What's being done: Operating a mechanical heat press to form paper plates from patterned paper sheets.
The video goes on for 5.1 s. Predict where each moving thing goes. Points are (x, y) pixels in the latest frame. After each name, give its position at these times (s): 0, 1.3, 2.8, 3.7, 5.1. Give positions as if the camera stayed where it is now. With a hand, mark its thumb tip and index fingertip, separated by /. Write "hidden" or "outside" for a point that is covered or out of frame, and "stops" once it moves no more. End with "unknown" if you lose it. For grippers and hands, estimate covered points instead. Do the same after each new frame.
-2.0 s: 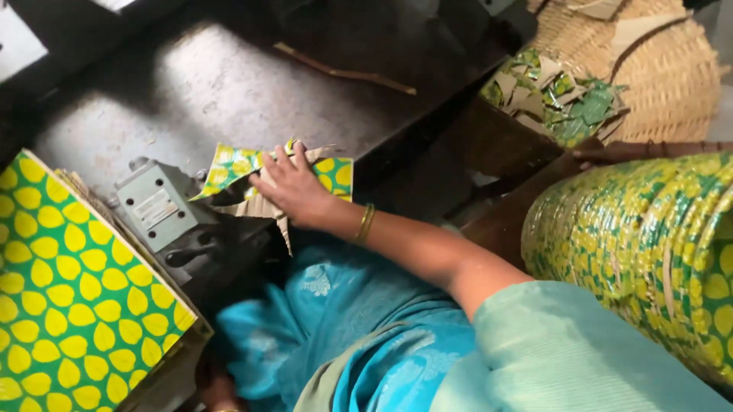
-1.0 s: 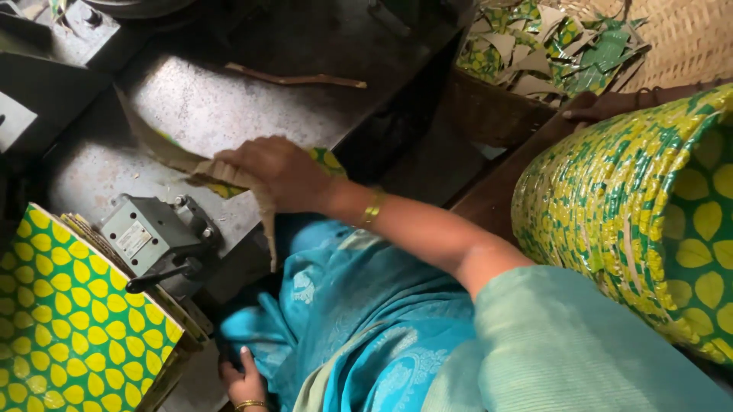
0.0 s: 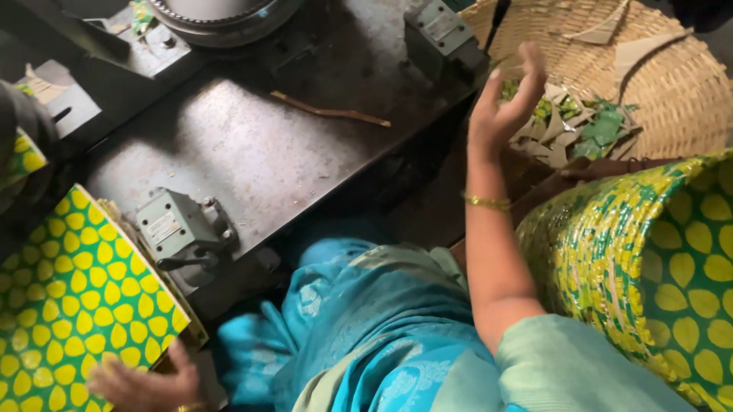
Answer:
green and yellow leaf-patterned paper sheet: (78, 307) (50, 282) outside outside outside
right hand: (502, 69)/(526, 46) (369, 177)/(360, 168) (290, 37)/(262, 7) (240, 21)/outside (224, 27)/outside

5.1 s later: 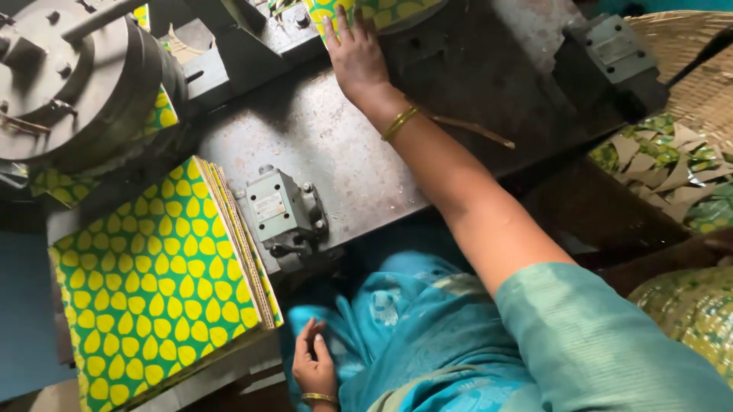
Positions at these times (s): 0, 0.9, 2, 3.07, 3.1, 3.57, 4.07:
green and yellow leaf-patterned paper sheet: (372, 11) (341, 20) (394, 25) stops
black valve lever: (703, 55) (703, 55) (675, 70) (688, 105) (691, 104) (685, 104) (683, 91)
left hand: (317, 337)/(311, 319) (316, 335)/(314, 322) (322, 322)/(320, 311) (316, 320)/(316, 309) stops
right hand: (338, 45)/(327, 15) (323, 50)/(314, 26) (670, 64)/(679, 69) (705, 77)/(717, 82) (701, 78)/(714, 83) (690, 85)/(707, 89) (695, 74)/(709, 81)

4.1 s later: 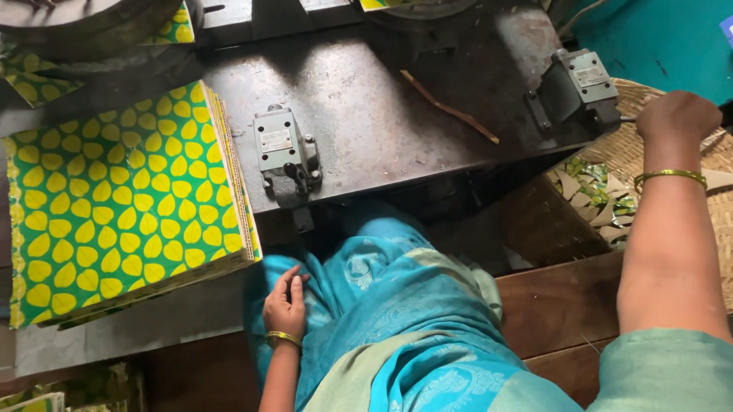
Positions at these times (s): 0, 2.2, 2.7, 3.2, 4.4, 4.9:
black valve lever: (294, 175) (294, 175) hidden hidden (285, 148) (280, 148)
left hand: (295, 277)/(297, 267) (203, 304)/(204, 296) (206, 349)/(190, 351) (196, 349)/(190, 355) (198, 356)/(170, 360) (199, 358)/(171, 361)

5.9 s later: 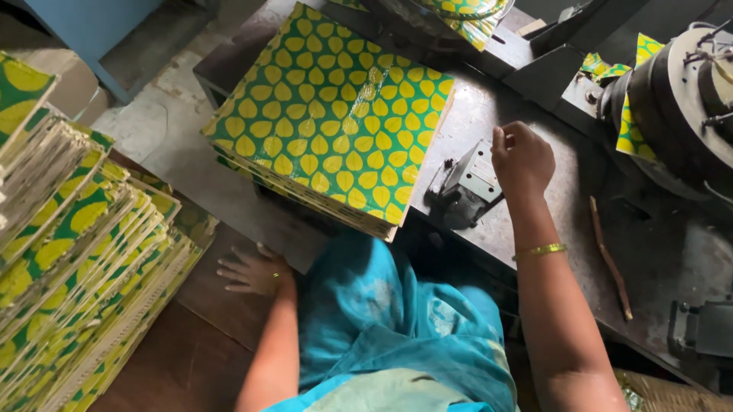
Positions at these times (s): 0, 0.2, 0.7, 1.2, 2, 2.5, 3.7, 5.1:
leaf-patterned paper plate: (460, 11) (460, 11) outside outside (648, 274) (665, 299) (612, 271) (621, 265)
left hand: (260, 242)/(232, 245) (266, 233)/(235, 236) (268, 227)/(235, 233) (270, 226)/(236, 233) (262, 246)/(233, 247) (460, 294)/(447, 268) (507, 272)/(509, 286) (514, 295)/(513, 301)
right hand: (496, 130)/(500, 137) (484, 155)/(486, 157) (437, 33)/outside (461, 73)/(458, 71) (520, 320)/(550, 275) (533, 342)/(545, 318) (562, 342)/(562, 332) (606, 365)/(594, 351)

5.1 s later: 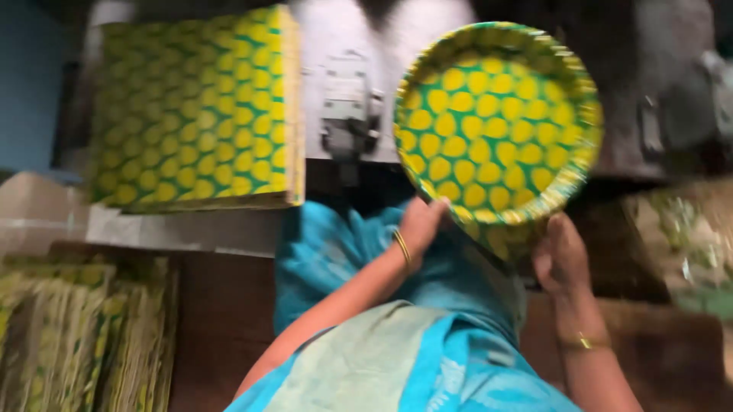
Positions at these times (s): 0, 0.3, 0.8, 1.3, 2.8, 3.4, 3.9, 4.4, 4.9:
leaf-patterned paper plate: (497, 126) (398, 56) outside outside outside stops
black valve lever: (353, 132) (353, 132) (353, 132) (353, 132) (355, 160) stops
left hand: (445, 199)/(450, 204) (382, 162)/(395, 157) (221, 10)/(248, 19) (322, 171)/(339, 180) (421, 233)/(422, 239) stops
right hand: (563, 219)/(550, 211) (505, 154)/(503, 134) outside (253, 26)/outside (327, 218)/(320, 206) (321, 213)/(314, 199) (320, 217)/(313, 203) (325, 215)/(319, 200) (326, 212)/(320, 197)

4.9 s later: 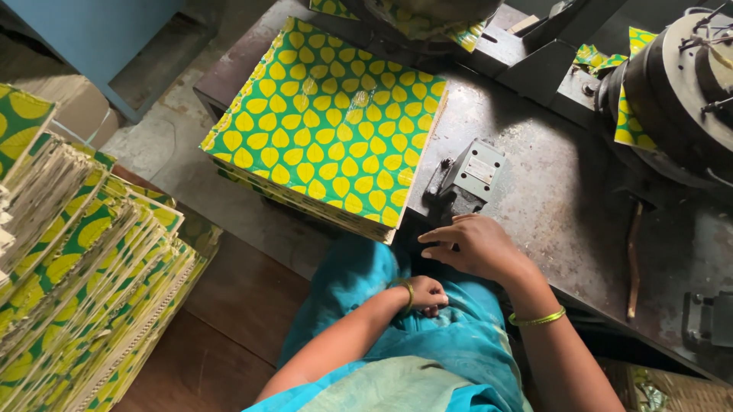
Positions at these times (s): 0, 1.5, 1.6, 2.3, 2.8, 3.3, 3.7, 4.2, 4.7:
black valve lever: (465, 220) (489, 206) (489, 205) (491, 209) (485, 202) (485, 201) (482, 197) (476, 200) (476, 200)
left hand: (447, 300)/(444, 305) (449, 300)/(446, 303) (450, 299)/(447, 302) (448, 300)/(445, 303) (355, 262)/(361, 253) (257, 261)/(233, 258) (258, 251)/(230, 254) (267, 245)/(238, 248) (267, 250)/(241, 255)
right hand: (428, 257)/(424, 241) (488, 144)/(492, 145) (489, 141)/(493, 142) (488, 145)/(494, 148) (480, 141)/(485, 143) (483, 139)/(488, 142) (487, 132)/(491, 135) (445, 144)/(445, 134) (361, 46)/(364, 45)

